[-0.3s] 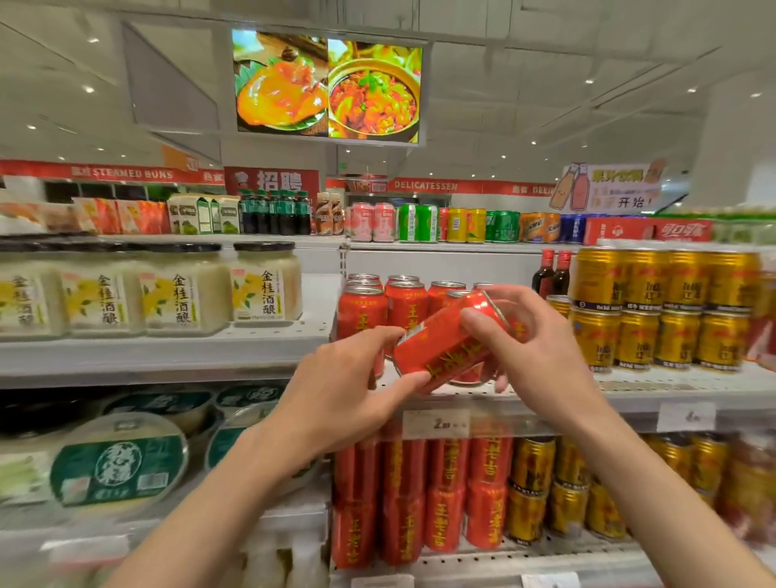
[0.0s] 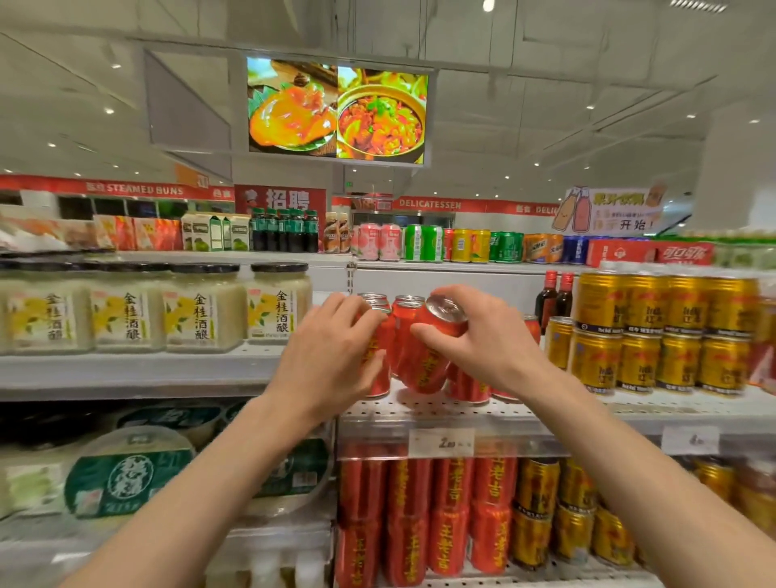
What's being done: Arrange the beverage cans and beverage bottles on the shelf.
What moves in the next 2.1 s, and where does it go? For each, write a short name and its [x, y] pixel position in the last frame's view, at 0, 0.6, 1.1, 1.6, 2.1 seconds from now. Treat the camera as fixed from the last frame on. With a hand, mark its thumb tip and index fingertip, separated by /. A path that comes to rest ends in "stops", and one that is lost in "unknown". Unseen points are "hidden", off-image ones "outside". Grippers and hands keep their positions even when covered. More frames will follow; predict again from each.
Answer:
red herbal tea can with yellow characters: [430, 344] [416, 353] stops
left hand: [382, 353]/[380, 319] [389, 341]/[386, 298] [423, 352]/[405, 290] stops
right hand: [413, 323]/[430, 291] [407, 339]/[408, 304] [455, 364]/[475, 301] [504, 365]/[524, 362] [499, 372]/[513, 369]

